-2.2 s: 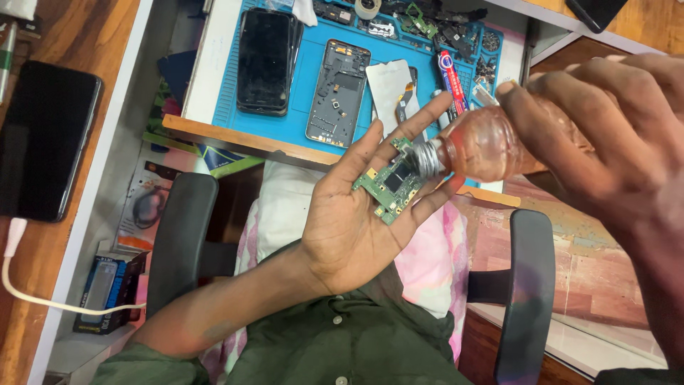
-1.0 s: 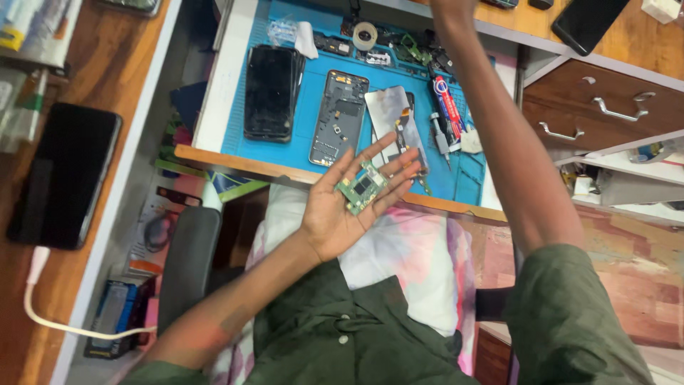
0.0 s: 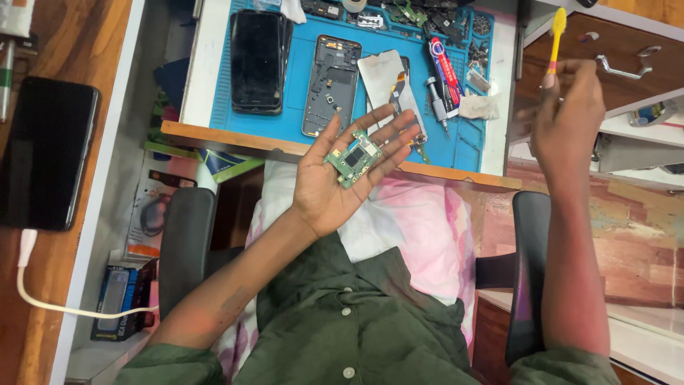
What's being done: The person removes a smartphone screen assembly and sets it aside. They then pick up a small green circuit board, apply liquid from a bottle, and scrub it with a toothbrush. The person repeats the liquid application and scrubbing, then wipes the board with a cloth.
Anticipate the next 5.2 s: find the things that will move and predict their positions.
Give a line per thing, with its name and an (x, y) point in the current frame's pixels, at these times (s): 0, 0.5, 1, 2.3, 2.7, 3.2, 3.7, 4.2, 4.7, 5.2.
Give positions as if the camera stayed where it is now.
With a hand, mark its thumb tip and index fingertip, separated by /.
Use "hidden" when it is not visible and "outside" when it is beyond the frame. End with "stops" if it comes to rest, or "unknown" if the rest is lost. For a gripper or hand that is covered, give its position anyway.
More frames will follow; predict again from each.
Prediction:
small green circuit board: (354, 158) (346, 154) (343, 156) (339, 163) (339, 165) (336, 162) (334, 163) (338, 169) (336, 166) (333, 160)
yellow and pink toothbrush: (552, 71) (494, 107) (372, 202) (378, 191) (369, 208) (368, 212) (361, 208) (360, 212) (376, 200) (408, 176)
left hand: (334, 113)/(388, 110) (331, 113)/(379, 101) (335, 120)/(355, 130) (316, 120)/(346, 142) (324, 121)/(336, 147) (320, 122)/(330, 150) (305, 119)/(343, 143) (304, 119)/(368, 141) (307, 117)/(366, 134) (299, 114)/(363, 124)
right hand: (546, 81)/(554, 80) (482, 114)/(494, 87) (389, 206)/(369, 179) (389, 200)/(381, 192) (390, 209)/(370, 186) (391, 214)/(366, 188) (386, 210)/(359, 183) (385, 204)/(358, 175) (387, 211)/(363, 180) (393, 194)/(386, 166)

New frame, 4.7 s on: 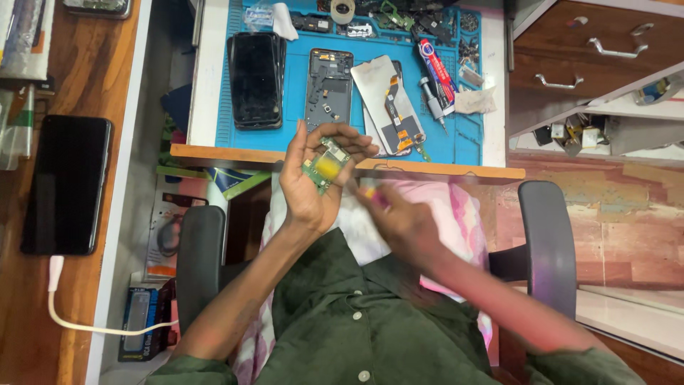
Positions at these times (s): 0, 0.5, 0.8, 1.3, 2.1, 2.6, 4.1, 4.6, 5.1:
yellow and pink toothbrush: (369, 194) (395, 167) (394, 171) (383, 180) (359, 201) (355, 202) (359, 191) (367, 188) (371, 187)
left hand: (294, 122)/(351, 131) (286, 119)/(345, 122) (284, 113)/(346, 106) (299, 122)/(338, 140) (287, 123)/(340, 141) (293, 122)/(346, 133) (302, 124)/(336, 136) (310, 136)/(361, 140) (296, 130)/(352, 131)
right hand: (382, 204)/(354, 176) (384, 186)/(373, 160) (392, 181)/(384, 152) (379, 201)/(360, 181) (361, 207)/(340, 180) (369, 203)/(349, 179) (377, 195)/(348, 177) (376, 197)/(346, 173) (371, 200)/(351, 175)

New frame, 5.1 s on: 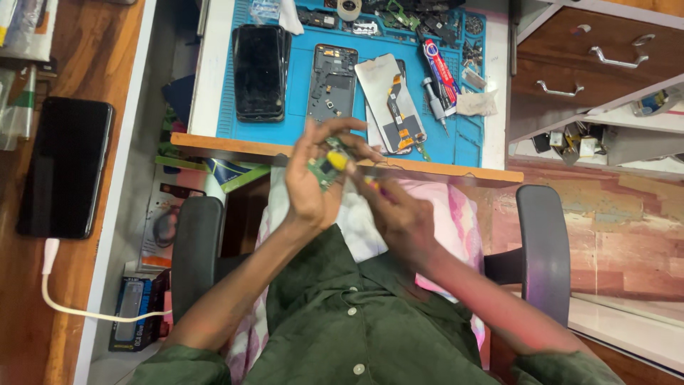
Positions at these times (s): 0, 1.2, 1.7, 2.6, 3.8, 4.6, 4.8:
small green circuit board: (329, 164) (323, 162) (319, 158) (321, 162) (326, 161) (318, 152) (316, 149)
yellow and pink toothbrush: (373, 184) (375, 181) (363, 188) (367, 186) (368, 180) (399, 137) (408, 123)
left hand: (302, 122)/(357, 127) (300, 123)/(330, 144) (295, 120)/(331, 134) (296, 114)/(322, 139) (293, 113)/(358, 122) (292, 106)/(341, 99) (283, 102)/(338, 86)

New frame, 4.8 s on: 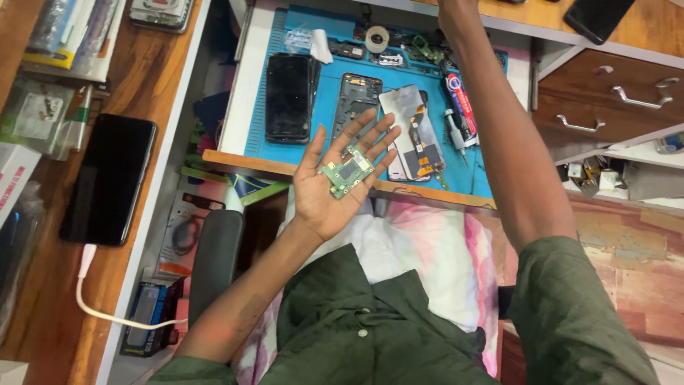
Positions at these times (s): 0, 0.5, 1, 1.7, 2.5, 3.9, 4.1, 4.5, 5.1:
small green circuit board: (346, 171) (351, 172) (357, 180) (352, 172) (352, 182) (348, 173) (346, 172) (350, 175) (350, 181)
clear plastic bottle of pinkish liquid: hidden (458, 77) (445, 124) (447, 119) (420, 124) hidden hidden hidden hidden
yellow and pink toothbrush: (438, 152) (469, 117) (443, 173) (447, 166) (419, 169) hidden (433, 139) (376, 217) (364, 220)
left hand: (318, 126)/(371, 113) (323, 124)/(379, 109) (335, 132)/(391, 117) (328, 128)/(380, 111) (331, 137)/(381, 123) (325, 130)/(373, 114) (322, 129)/(371, 113) (327, 135)/(367, 136) (329, 141)/(379, 134)

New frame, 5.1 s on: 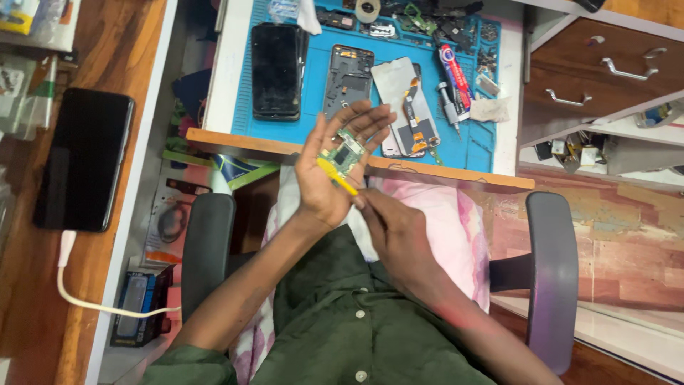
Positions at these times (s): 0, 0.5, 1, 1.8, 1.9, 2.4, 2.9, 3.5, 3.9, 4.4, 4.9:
yellow and pink toothbrush: (357, 196) (398, 169) (379, 188) (367, 203) (391, 177) (393, 182) (375, 200) (386, 175) (363, 186) (382, 159) (370, 189)
left hand: (319, 111)/(371, 104) (320, 110)/(376, 107) (316, 111)/(381, 106) (319, 112)/(377, 104) (320, 114)/(376, 104) (320, 119)/(363, 116) (315, 116)/(374, 127) (307, 117)/(368, 136) (307, 106)/(359, 136) (309, 111)/(358, 141) (309, 109)/(373, 108)
right hand: (374, 197)/(370, 186) (388, 198)/(385, 187) (381, 197)/(382, 186) (380, 203)/(382, 193) (383, 203)/(384, 193) (385, 208)/(384, 199) (383, 202)/(382, 190) (380, 195)/(379, 186) (374, 195)/(375, 184) (372, 186)/(374, 174) (368, 188)/(374, 178)

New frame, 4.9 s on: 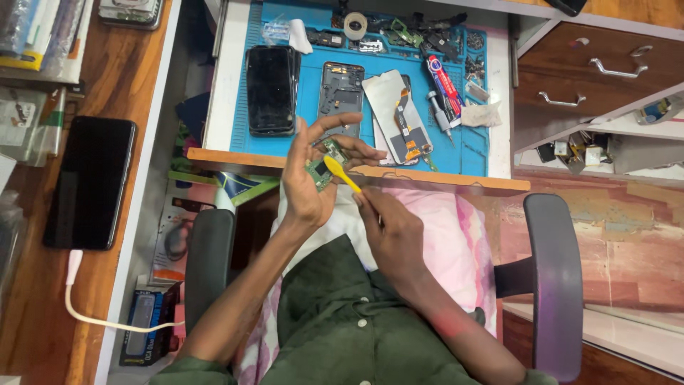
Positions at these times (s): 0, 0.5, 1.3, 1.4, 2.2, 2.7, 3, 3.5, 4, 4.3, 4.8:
yellow and pink toothbrush: (360, 194) (350, 194) (364, 186) (346, 209) (349, 210) (362, 185) (359, 189) (360, 190) (357, 207) (369, 186) (343, 210)
left hand: (295, 119)/(357, 116) (290, 120)/(350, 109) (291, 121)/(352, 118) (295, 122)/(354, 121) (292, 120)/(348, 125) (291, 116)/(343, 127) (291, 117)/(343, 127) (295, 117)/(347, 129) (281, 114)/(341, 124) (285, 113)/(338, 122) (281, 112)/(335, 119)
right hand: (358, 193)/(363, 183) (354, 193)/(359, 183) (359, 200)/(362, 192) (359, 201)/(360, 191) (360, 205)/(363, 193) (360, 200)/(363, 190) (361, 201)/(364, 195) (359, 207)/(362, 194) (359, 207)/(362, 196) (369, 190)/(372, 183) (350, 206)/(353, 197)

